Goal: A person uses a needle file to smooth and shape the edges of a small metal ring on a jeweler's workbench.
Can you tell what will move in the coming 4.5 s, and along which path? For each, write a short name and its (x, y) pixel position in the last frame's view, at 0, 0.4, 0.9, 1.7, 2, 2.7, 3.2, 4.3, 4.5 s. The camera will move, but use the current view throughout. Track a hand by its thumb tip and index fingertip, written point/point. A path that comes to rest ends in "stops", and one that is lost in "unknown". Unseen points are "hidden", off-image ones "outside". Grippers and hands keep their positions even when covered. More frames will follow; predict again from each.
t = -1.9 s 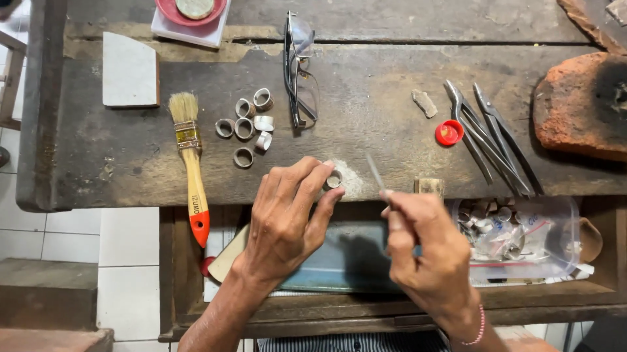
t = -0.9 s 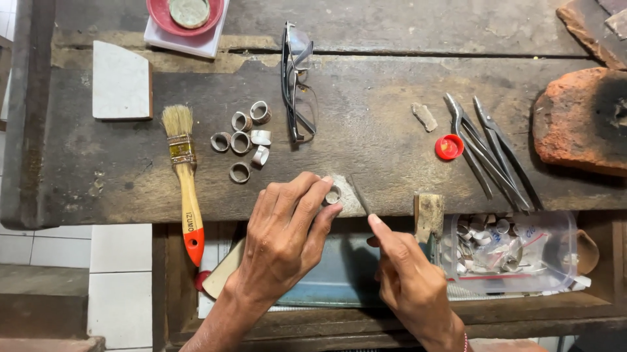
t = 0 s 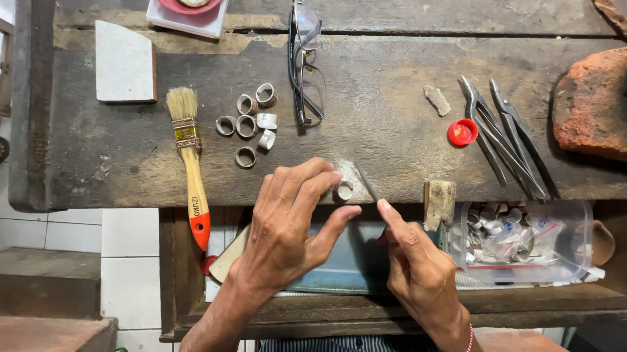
metal needle file: (367, 184) (367, 184) (371, 188) (369, 176) (366, 167) (549, 297) (358, 190) (362, 173) (362, 173)
right hand: (399, 235)/(385, 206) (394, 236)/(387, 204) (399, 237)/(392, 204) (400, 230)/(390, 202) (393, 219)/(382, 190) (510, 259)/(442, 296) (394, 232)/(386, 207) (379, 219)/(377, 195) (378, 220)/(377, 196)

